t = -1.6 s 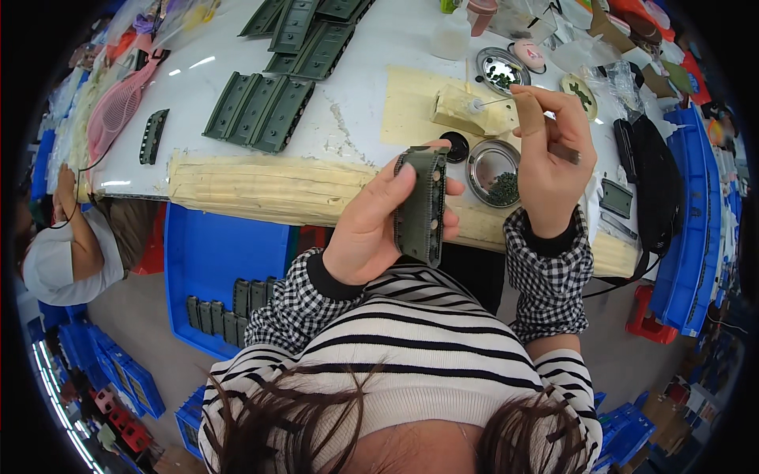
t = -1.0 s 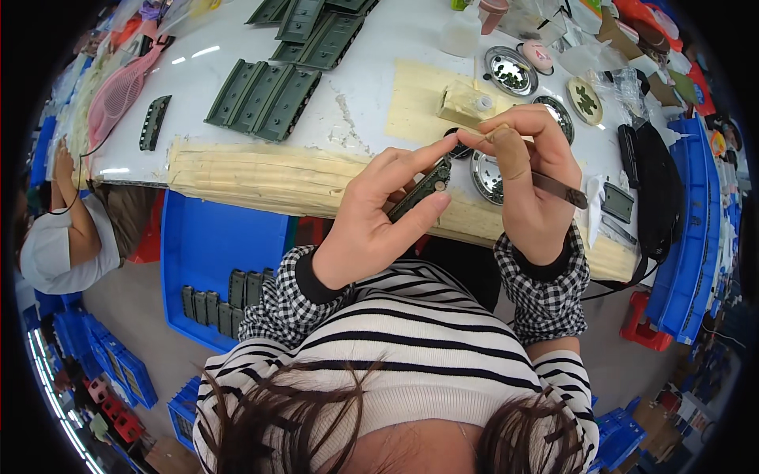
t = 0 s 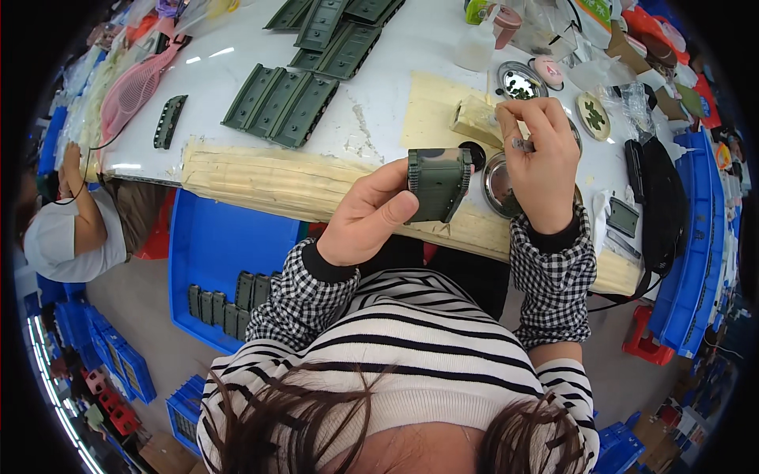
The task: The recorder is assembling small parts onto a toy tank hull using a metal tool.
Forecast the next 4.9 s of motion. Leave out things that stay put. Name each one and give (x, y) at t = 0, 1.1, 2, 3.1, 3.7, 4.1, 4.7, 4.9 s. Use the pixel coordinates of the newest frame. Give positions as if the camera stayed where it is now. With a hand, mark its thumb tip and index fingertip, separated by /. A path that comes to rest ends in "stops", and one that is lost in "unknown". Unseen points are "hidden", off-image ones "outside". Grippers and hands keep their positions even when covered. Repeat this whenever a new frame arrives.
green toy tank hull: (438, 184) (189, 127) (181, 124) (182, 125) (182, 127) (182, 128) (184, 135) (184, 135)
metal tweezers: (523, 145) hidden hidden hidden (592, 173) (590, 173) (603, 180) (608, 183)
translucent glue bottle: (476, 47) (485, 46) (555, 169) (556, 166) (574, 138) (576, 137) (488, 36) (456, 37)
left hand: (407, 196)/(437, 155) (198, 126)/(177, 125) (193, 116)/(169, 121) (192, 115)/(168, 123) (190, 117)/(169, 125) (190, 117)/(169, 126) (317, 118)/(303, 115) (319, 119)/(304, 114)
right hand: (512, 131)/(509, 105) (475, 56)/(493, 38) (575, 184)/(556, 152) (573, 183)/(557, 148) (592, 160)/(575, 121) (592, 157)/(577, 119) (487, 46)/(486, 25) (460, 43)/(464, 16)

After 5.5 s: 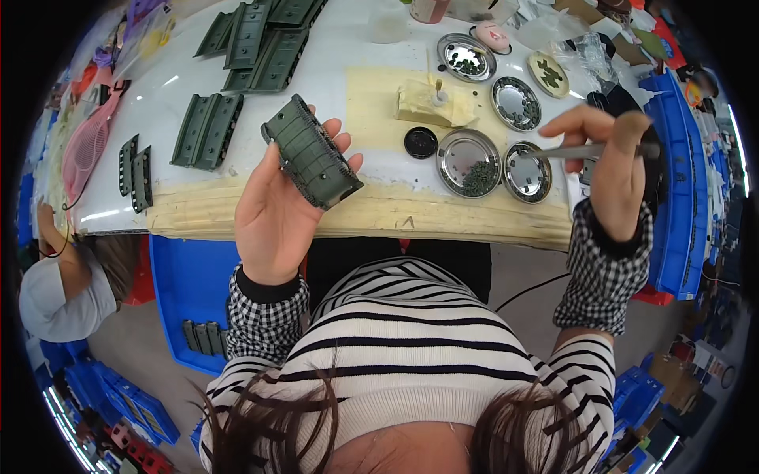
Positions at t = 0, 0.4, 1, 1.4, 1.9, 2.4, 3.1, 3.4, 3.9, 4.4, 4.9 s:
green toy tank hull: (312, 152) (358, 168) (371, 187) (400, 198) (405, 200) (407, 199) (358, 170) (347, 183) (346, 178) (356, 175) (357, 176)
metal tweezers: (589, 152) (519, 185) (518, 178) (521, 227) (504, 210) (493, 219) (497, 159) (485, 152) (510, 169) (491, 215) (489, 218)
left hand: (277, 150)/(305, 115) (360, 162)/(346, 112) (369, 177)/(385, 184) (406, 185)/(420, 202) (393, 168)/(422, 192) (394, 170)/(424, 185) (365, 173)/(348, 119) (353, 178)/(359, 138) (343, 166)/(350, 137) (351, 158)/(365, 137) (353, 158)/(365, 138)
right hand: (604, 105)/(543, 128) (484, 180)/(484, 169) (486, 171)/(486, 164) (456, 224)/(464, 193) (486, 207)/(464, 183) (445, 215)/(446, 186) (469, 145)/(457, 141) (452, 141)/(446, 138) (480, 150)/(462, 147) (482, 227)/(445, 186) (455, 206)/(437, 189)

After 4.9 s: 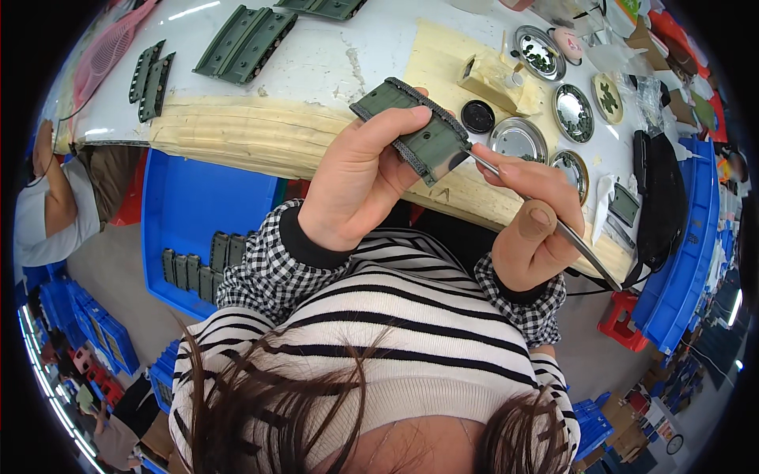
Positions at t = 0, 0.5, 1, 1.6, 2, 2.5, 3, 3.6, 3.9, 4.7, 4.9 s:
green toy tank hull: (412, 129) (412, 132) (418, 135) (421, 138) (420, 138) (418, 137) (415, 134) (420, 139) (435, 163) (458, 193) (458, 193)
metal tweezers: (548, 216) (537, 227) (529, 237) (522, 253) (522, 253) (518, 248) (565, 244) (561, 178) (562, 175) (513, 265) (507, 268)
left hand: (414, 109)/(426, 94) (416, 115)/(425, 99) (416, 114)/(431, 100) (419, 117)/(440, 101) (418, 117)/(439, 100) (414, 117)/(436, 100) (416, 118)/(434, 95) (430, 140)/(429, 94) (440, 142)/(454, 147) (462, 143)/(462, 178) (457, 145)/(461, 176)
right hand: (518, 192)/(502, 169) (520, 213)/(495, 175) (494, 217)/(494, 186) (467, 251)/(494, 203) (463, 249)/(490, 200) (463, 246)/(490, 198) (540, 240)/(533, 190) (534, 159)/(532, 156) (546, 157)/(530, 153) (482, 228)/(487, 201) (479, 226)/(483, 199)

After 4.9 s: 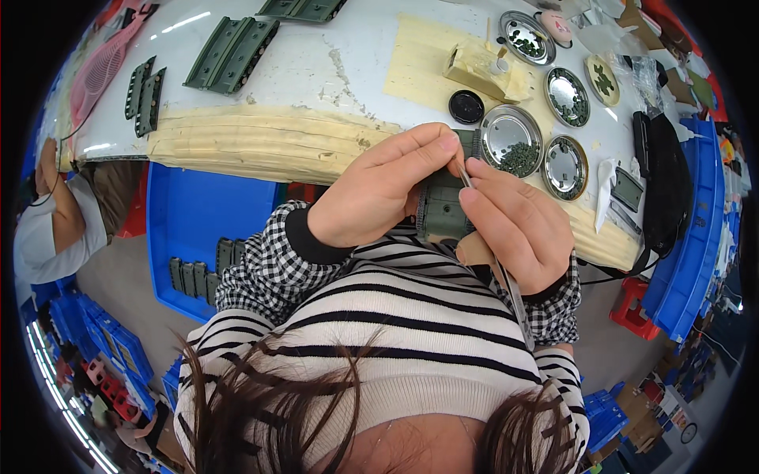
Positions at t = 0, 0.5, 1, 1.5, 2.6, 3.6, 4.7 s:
green toy tank hull: (449, 186) (448, 184) (402, 116) (397, 107) (409, 111) (421, 112) (425, 93)
metal tweezers: (502, 260) (531, 211) (538, 129) (568, 164) (535, 203) (537, 230) (561, 188)
left hand: (445, 137)/(451, 168) (444, 142)/(466, 158) (391, 108)/(380, 44) (378, 97)/(366, 46) (395, 103)/(377, 49) (399, 107)/(382, 44) (369, 62)/(428, 68)
right hand: (472, 218)/(472, 190) (502, 195)/(500, 168) (507, 110)/(495, 106) (532, 135)/(514, 126) (483, 178)/(474, 163) (482, 197)/(484, 177) (535, 168)/(531, 144)

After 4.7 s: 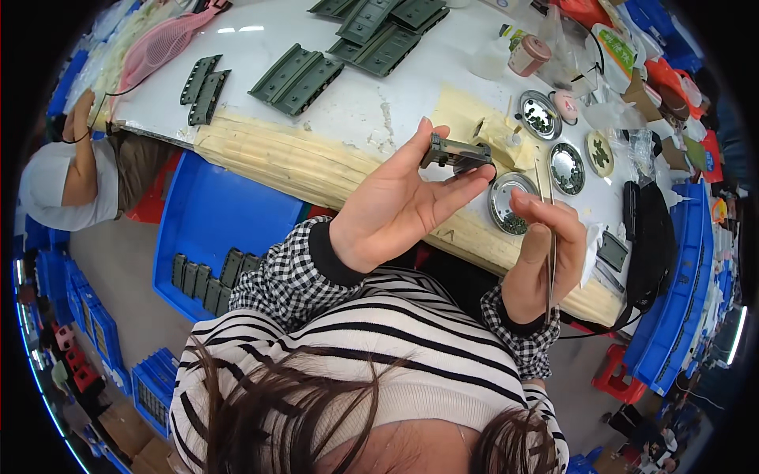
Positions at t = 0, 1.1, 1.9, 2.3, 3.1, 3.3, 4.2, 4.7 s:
metal tweezers: (550, 237) (528, 270) (518, 268) (519, 266) (535, 259) (536, 258) (504, 272) (499, 268)
left hand: (420, 122)/(461, 135) (432, 132)/(436, 106) unknown
right hand: (531, 221)/(531, 203) (491, 247)/(501, 214) (483, 245)/(492, 216) (482, 243)/(490, 217) (508, 244)/(519, 209) (503, 238)/(515, 207) (460, 248)/(480, 210) (457, 246)/(480, 208)

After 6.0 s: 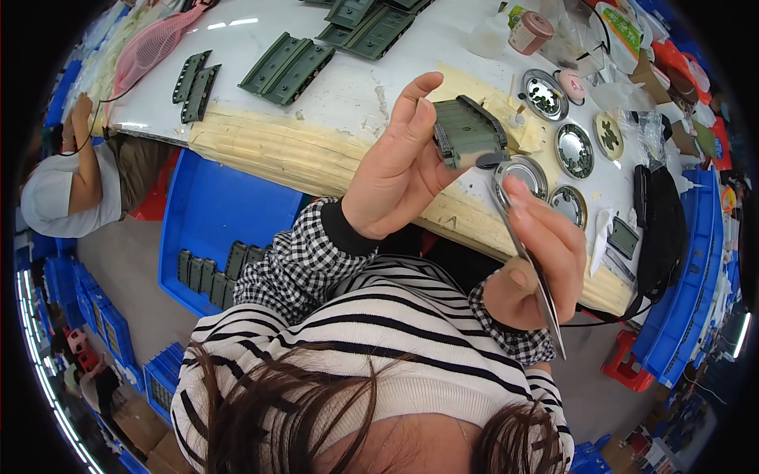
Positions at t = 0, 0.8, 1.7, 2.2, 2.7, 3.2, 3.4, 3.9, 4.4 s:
green toy tank hull: (466, 132) (471, 134) (462, 135) (463, 137) (464, 137) (456, 120) (456, 122) (498, 229) (324, 219)
metal tweezers: (534, 268) (545, 245) (524, 256) (531, 255) (534, 254) (572, 228) (558, 211) (552, 244) (606, 244)
left hand: (412, 97)/(439, 79) (422, 97)/(461, 95) (417, 97)/(439, 67) (418, 102)/(440, 74) (416, 98)/(444, 77) (416, 89)/(466, 98) (416, 87)/(473, 105) (456, 222)/(478, 181) (286, 303)/(394, 218)
right hand: (478, 253)/(506, 205) (499, 221)/(526, 182) (479, 237)/(500, 199) (493, 229)/(505, 194) (493, 227)/(510, 195) (551, 199)/(547, 167) (527, 175)/(529, 151) (495, 227)/(515, 194) (651, 256)/(618, 167)

